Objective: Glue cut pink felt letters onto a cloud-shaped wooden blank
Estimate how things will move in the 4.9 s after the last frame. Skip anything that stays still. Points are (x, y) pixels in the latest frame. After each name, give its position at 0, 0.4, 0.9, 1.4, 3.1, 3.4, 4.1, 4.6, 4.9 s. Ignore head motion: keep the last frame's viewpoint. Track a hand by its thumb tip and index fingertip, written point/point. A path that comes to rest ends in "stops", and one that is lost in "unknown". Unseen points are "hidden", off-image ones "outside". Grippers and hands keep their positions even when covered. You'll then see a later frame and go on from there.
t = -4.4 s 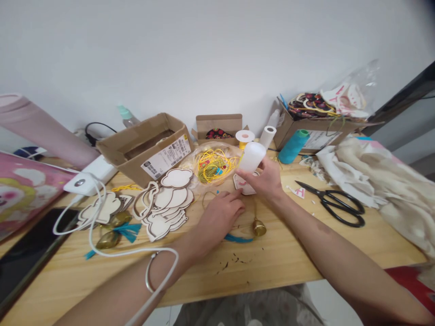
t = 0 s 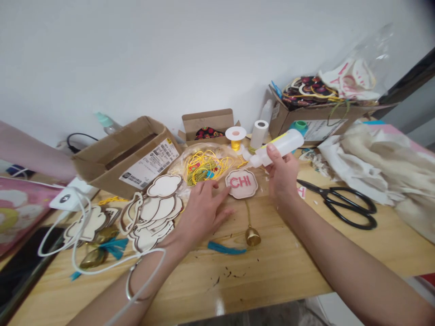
white glue bottle with yellow label: (279, 149) (278, 149) (279, 148) (279, 148) (281, 148) (280, 149) (279, 148) (260, 156) (249, 162)
left hand: (231, 207)/(231, 187) (231, 205)/(231, 186) (230, 206)/(231, 187) (229, 205)/(232, 186) (211, 160)/(214, 163) (213, 158)/(214, 159) (204, 148)/(205, 155) (222, 195)/(221, 199) (234, 211)/(231, 213)
right hand: (268, 144)/(271, 145) (268, 145)/(270, 145) (269, 144)/(270, 145) (270, 144)/(271, 145) (272, 142)/(272, 145) (272, 142)/(272, 145) (267, 145)/(271, 144) (240, 169)/(249, 158) (233, 176)/(242, 161)

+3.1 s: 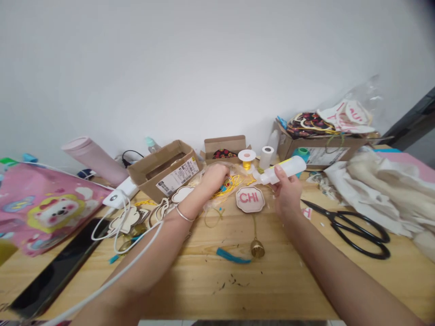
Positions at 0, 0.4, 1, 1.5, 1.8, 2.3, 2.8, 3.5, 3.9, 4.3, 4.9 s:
white glue bottle with yellow label: (284, 169) (284, 171) (282, 169) (266, 175) (257, 179) (253, 181) (254, 181) (252, 181) (254, 181) (259, 178) (279, 171)
left hand: (226, 176)/(228, 179) (228, 174)/(228, 175) (221, 166)/(221, 172) (233, 206)/(232, 209) (242, 222)/(241, 225) (242, 222)/(240, 224) (242, 222)/(240, 223) (242, 222)/(241, 222) (242, 222)/(241, 221) (242, 222)/(241, 223) (241, 202)/(245, 200)
right hand: (276, 164)/(278, 166) (276, 164)/(278, 166) (272, 166)/(276, 166) (249, 184)/(257, 176) (243, 190)/(251, 178) (240, 192)/(248, 182) (241, 192)/(248, 182) (240, 193)/(248, 183) (240, 190)/(250, 182) (246, 185)/(256, 176) (262, 173)/(273, 167)

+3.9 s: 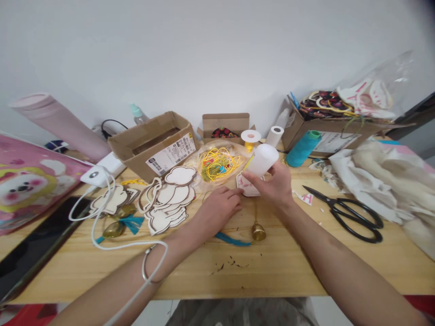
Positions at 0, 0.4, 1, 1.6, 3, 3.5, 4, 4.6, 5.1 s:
white glue bottle with yellow label: (260, 163) (265, 160) (291, 153) (292, 152) (294, 152) (296, 152) (297, 152) (269, 160) (263, 164)
left hand: (241, 206)/(240, 204) (242, 205)/(240, 207) (242, 186)/(245, 184) (237, 199)/(242, 188) (226, 158)/(228, 160) (226, 156)/(225, 158) (232, 152)/(227, 156) (240, 200)/(242, 200) (245, 207)/(242, 208)
right hand: (244, 173)/(254, 165) (250, 168)/(261, 158) (272, 154)/(282, 149) (274, 154)/(282, 148) (276, 153)/(285, 149) (277, 152)/(287, 146) (278, 153)/(286, 147) (252, 169)/(261, 160) (246, 174)/(256, 166)

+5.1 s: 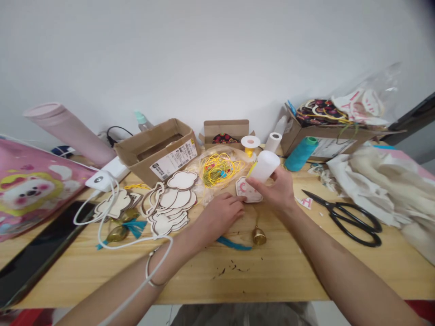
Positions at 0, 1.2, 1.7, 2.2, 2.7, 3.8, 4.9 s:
white glue bottle with yellow label: (262, 168) (262, 169) (292, 159) (291, 157) (292, 157) (296, 155) (296, 156)
left hand: (245, 211)/(243, 212) (245, 212)/(241, 214) (244, 205)/(245, 206) (245, 191)/(249, 189) (241, 203)/(246, 195) (227, 173)/(227, 169) (215, 161)/(215, 164)
right hand: (246, 178)/(256, 170) (246, 179)/(256, 171) (271, 160)/(280, 151) (274, 159)/(280, 148) (275, 159)/(282, 148) (284, 156)/(289, 152) (296, 148)/(290, 150)

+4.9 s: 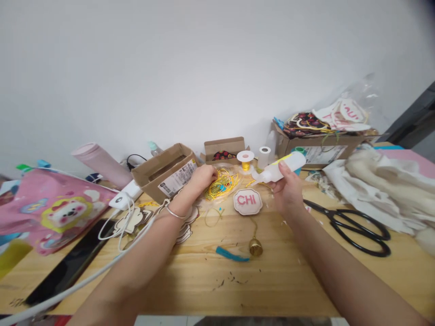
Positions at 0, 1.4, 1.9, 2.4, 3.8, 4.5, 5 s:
white glue bottle with yellow label: (282, 168) (255, 179) (254, 180) (255, 179) (278, 169) stops
left hand: (215, 177)/(217, 179) (246, 223)/(243, 226) (247, 223)/(243, 228) (247, 223)/(244, 227) (245, 198)/(249, 200) (242, 210)/(248, 203) (243, 210)/(248, 204)
right hand: (280, 160)/(278, 162) (242, 189)/(250, 181) (240, 190)/(250, 183) (242, 189)/(252, 183) (260, 172)/(272, 166) stops

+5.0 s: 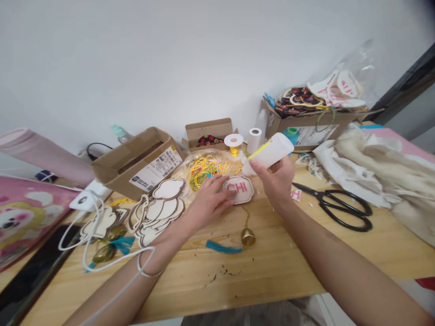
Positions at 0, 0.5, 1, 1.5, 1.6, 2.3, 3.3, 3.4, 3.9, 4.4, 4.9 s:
white glue bottle with yellow label: (269, 154) (269, 153) (274, 152) (332, 137) (328, 155) (330, 160) (332, 167) (331, 167) (327, 168) (331, 169) (332, 167)
left hand: (232, 201)/(237, 194) (234, 205)/(237, 194) (227, 196)/(231, 186) (197, 190)/(203, 189) (189, 186)/(193, 189) (159, 185)/(172, 212) (184, 186)/(184, 201) (186, 188)/(190, 196) (187, 187)/(190, 181) (171, 181)/(170, 178) (198, 192)/(200, 183)
right hand: (250, 160)/(261, 152) (251, 160)/(262, 152) (256, 156)/(267, 149) (367, 125)/(317, 128) (351, 143)/(312, 141) (339, 146)/(322, 152) (343, 147)/(323, 167) (338, 147)/(322, 168) (342, 150)/(317, 169) (344, 153)/(321, 170) (343, 149)/(320, 166)

